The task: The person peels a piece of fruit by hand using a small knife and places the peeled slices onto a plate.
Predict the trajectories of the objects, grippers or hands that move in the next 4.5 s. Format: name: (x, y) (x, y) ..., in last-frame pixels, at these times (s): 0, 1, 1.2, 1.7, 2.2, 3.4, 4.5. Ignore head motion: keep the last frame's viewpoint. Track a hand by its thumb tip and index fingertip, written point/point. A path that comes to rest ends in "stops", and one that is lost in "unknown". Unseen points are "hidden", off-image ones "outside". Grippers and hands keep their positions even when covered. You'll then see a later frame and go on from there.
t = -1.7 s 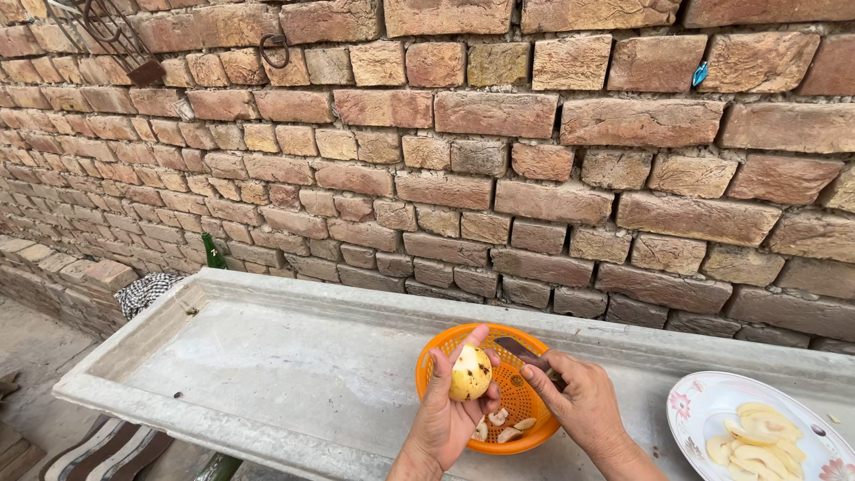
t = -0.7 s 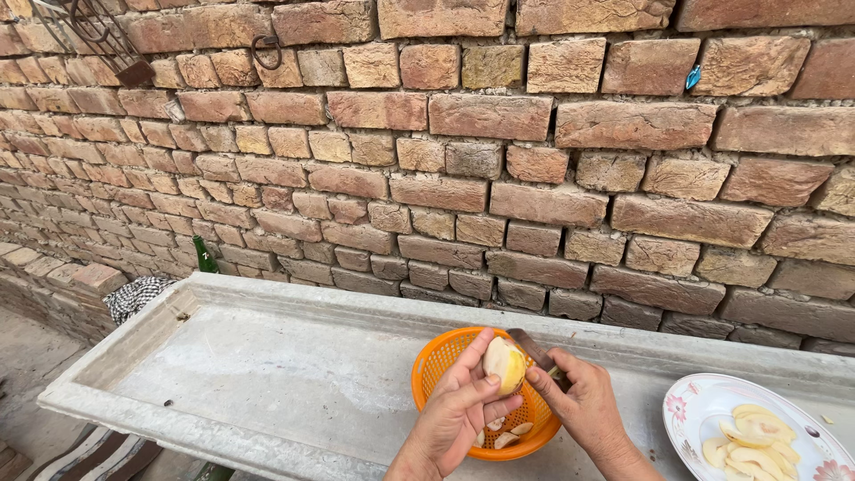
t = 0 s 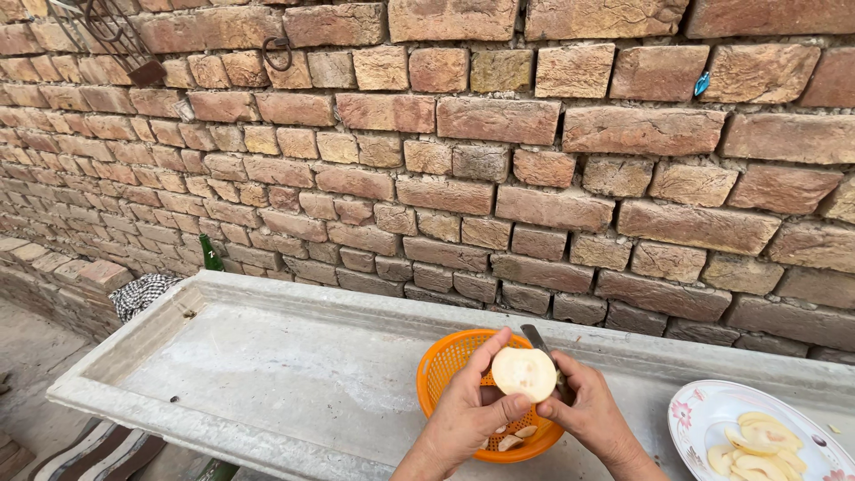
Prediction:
small knife: (542, 350) (530, 342) (523, 345) (514, 361) (507, 367) (530, 346) (508, 351)
yellow fruit piece with pale flesh: (524, 374) (530, 378) (527, 377) (519, 369) (509, 364) (485, 356) (490, 359)
left hand: (527, 400)/(505, 335) (532, 400)/(520, 355) (527, 391)/(518, 357) (522, 384)/(508, 354) (517, 379)/(498, 351) (472, 365)/(479, 335) (485, 368)/(481, 338)
right hand: (535, 407)/(532, 367) (548, 417)/(523, 374) (536, 410)/(521, 387) (531, 395)/(520, 400) (524, 387)/(527, 413) (542, 361)/(544, 397) (497, 383)/(521, 375)

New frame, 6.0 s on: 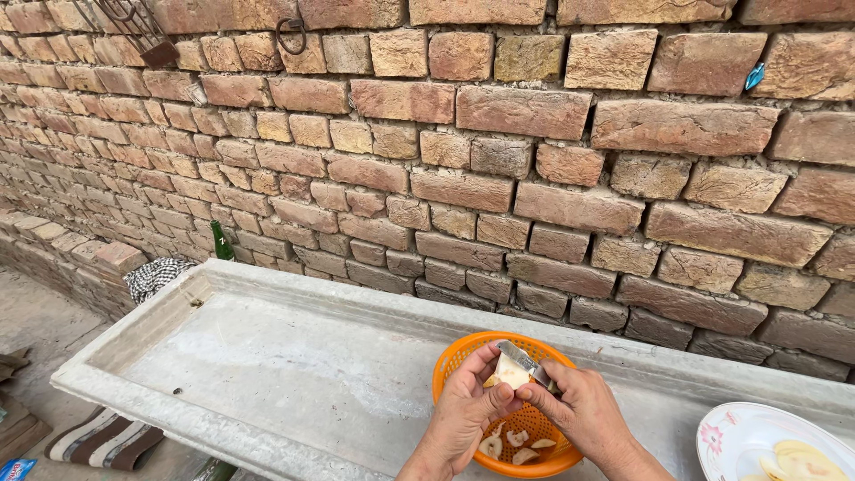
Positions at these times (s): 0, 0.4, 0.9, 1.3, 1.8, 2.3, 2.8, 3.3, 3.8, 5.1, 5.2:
small knife: (526, 362) (520, 372) (528, 350) (530, 351) (530, 355) (533, 357) (531, 357) (530, 359) (530, 361) (498, 380) (499, 380)
yellow fruit piece with pale flesh: (512, 370) (508, 365) (469, 350) (462, 346) (481, 352) (509, 376) (514, 380) (520, 385) (523, 390) (503, 367) (504, 366)
left hand: (507, 381)/(504, 348) (507, 381)/(499, 345) (438, 350)/(477, 342) (429, 346)/(472, 337) (453, 354)/(484, 342) (495, 394)/(508, 350) (502, 397)/(513, 352) (515, 406)/(514, 356) (514, 413)/(520, 363) (509, 393)/(492, 348) (510, 392)/(494, 348)
right hand: (520, 391)/(539, 383) (519, 387)/(537, 399) (549, 363)/(543, 378) (544, 359)/(545, 367) (523, 374)/(538, 376) (520, 390)/(537, 384) (520, 400)/(543, 392) (519, 422)/(545, 390) (518, 428)/(542, 399) (516, 391)/(527, 414) (521, 388)/(532, 419)

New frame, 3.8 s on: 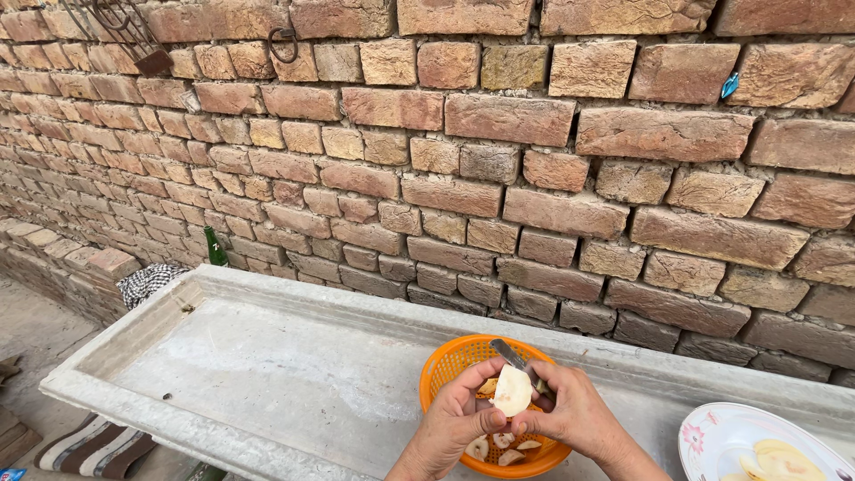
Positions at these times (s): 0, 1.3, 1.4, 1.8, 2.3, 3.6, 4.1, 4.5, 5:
small knife: (518, 362) (488, 381) (489, 381) (513, 353) (514, 355) (511, 361) (507, 366) (502, 371) (495, 378)
yellow fruit piece with pale flesh: (512, 390) (492, 368) (493, 367) (469, 359) (489, 375) (498, 387) stops
left hand: (501, 413)/(508, 364) (498, 393)/(482, 350) (498, 392)/(483, 350) (443, 360)/(472, 341) (498, 397)/(490, 347) (500, 413)/(502, 364) stops
right hand: (507, 428)/(531, 399) (505, 392)/(516, 414) (510, 389)/(521, 419) (534, 362)/(539, 405) (500, 400)/(527, 394) (501, 419)/(528, 398) (501, 417)/(517, 397) (504, 413)/(517, 398) (505, 412)/(512, 404)

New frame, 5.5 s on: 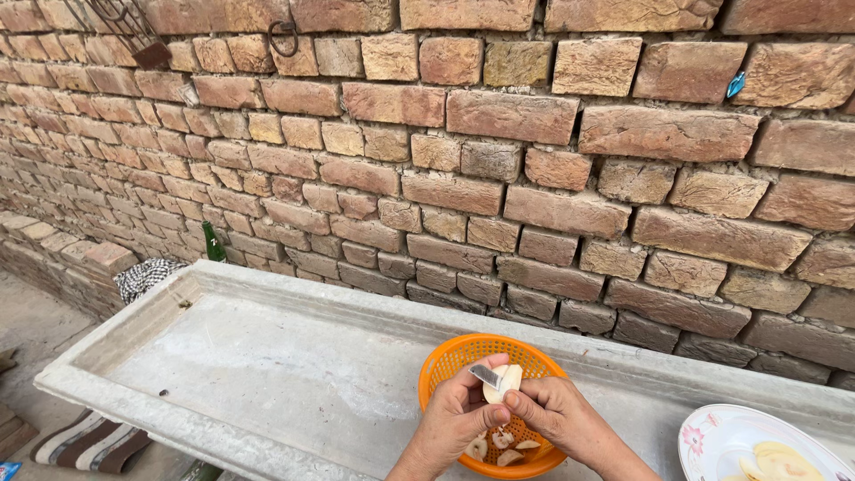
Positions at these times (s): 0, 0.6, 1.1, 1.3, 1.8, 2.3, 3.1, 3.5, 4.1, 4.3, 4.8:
small knife: (490, 378) (503, 363) (508, 365) (509, 362) (518, 360) (509, 377) (510, 387) (504, 386) (486, 383) (488, 381) (513, 350)
yellow fruit piece with pale flesh: (500, 385) (482, 372) (489, 374) (491, 375) (495, 376) (494, 383) (500, 397) (496, 386) (492, 374) (490, 369) (471, 350)
left hand: (507, 411)/(504, 362) (494, 394)/(484, 342) (493, 391)/(485, 343) (494, 393)/(486, 345) (496, 399)/(490, 345) (499, 402)/(499, 362) (501, 417)/(507, 371) (500, 406)/(499, 360) (495, 397)/(487, 353) (495, 395)/(485, 349) (463, 368)/(459, 331)
right hand: (508, 397)/(509, 416) (512, 387)/(520, 407) (496, 404)/(518, 406) (498, 403)/(517, 402) (503, 403)/(519, 396) (503, 406)/(521, 405) (506, 431)/(532, 415) (501, 416)/(516, 420) (502, 406)/(523, 426) (510, 399)/(522, 429) (535, 355)/(534, 381)

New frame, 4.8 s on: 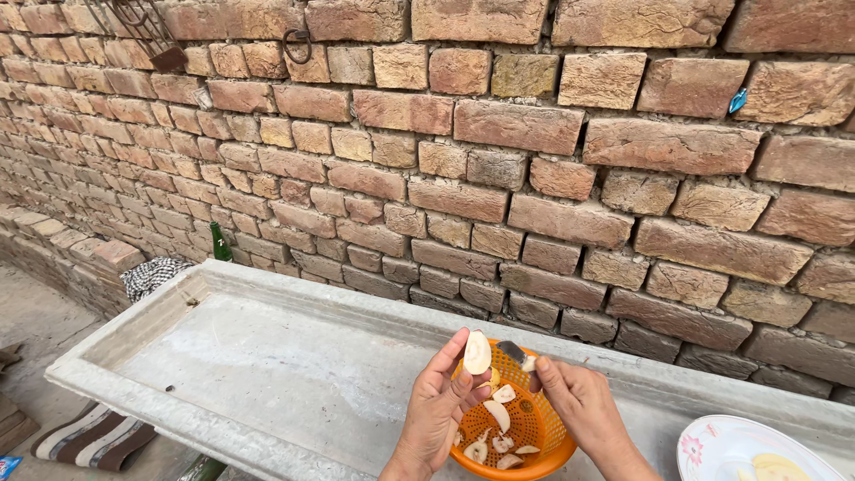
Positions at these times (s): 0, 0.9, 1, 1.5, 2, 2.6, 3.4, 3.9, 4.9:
small knife: (518, 355) (524, 354) (524, 354) (544, 346) (613, 382) (712, 448) outside outside outside
yellow fruit piece with pale flesh: (477, 353) (469, 351) (471, 352) (482, 365) (482, 374) (515, 397) (708, 475) outside outside
left hand: (469, 370)/(466, 334) (451, 360)/(463, 332) (462, 367)/(464, 330) (472, 383)/(475, 341) (473, 393)/(477, 350) (514, 427)/(511, 369) outside/(691, 430) outside/(775, 450) outside
right hand: (540, 361)/(538, 387) (536, 371)/(540, 377) (536, 371)/(540, 375) (553, 362)/(555, 371) (624, 406)/(631, 408) (725, 476)/outside outside outside outside

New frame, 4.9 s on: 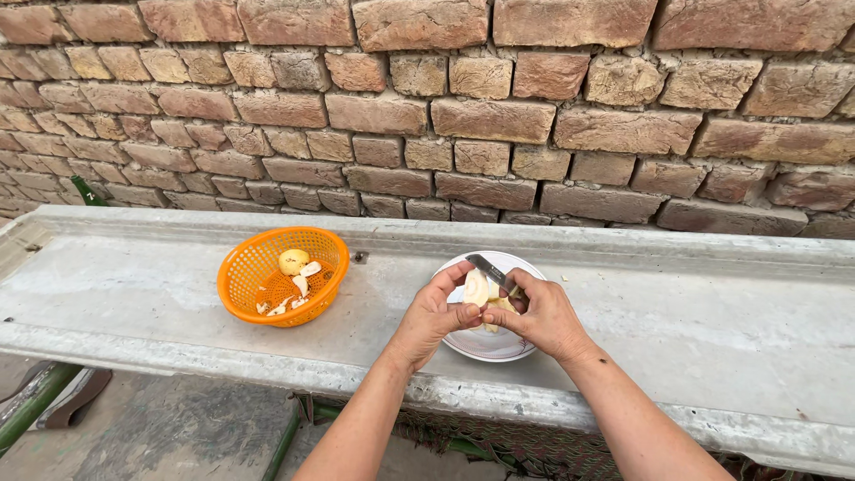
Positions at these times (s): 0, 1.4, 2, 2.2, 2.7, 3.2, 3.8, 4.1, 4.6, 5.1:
small knife: (493, 274) (495, 283) (493, 285) (495, 285) (495, 286) (495, 287) (496, 289) (497, 293) stops
yellow fruit piece with pale flesh: (476, 289) (485, 303) (486, 306) (488, 306) (489, 308) stops
left hand: (476, 309)/(473, 266) (488, 325)/(480, 285) (488, 326)/(482, 288) (490, 326)/(483, 289) (490, 328)/(486, 292) stops
right hand: (483, 317)/(508, 300) (487, 330)/(511, 305) (487, 335)/(511, 309) (488, 335)/(511, 309) (490, 337)/(510, 310) (488, 337)/(509, 309) (487, 339)/(509, 313) (487, 341)/(511, 313) (487, 343)/(509, 316) (486, 338)/(511, 321)

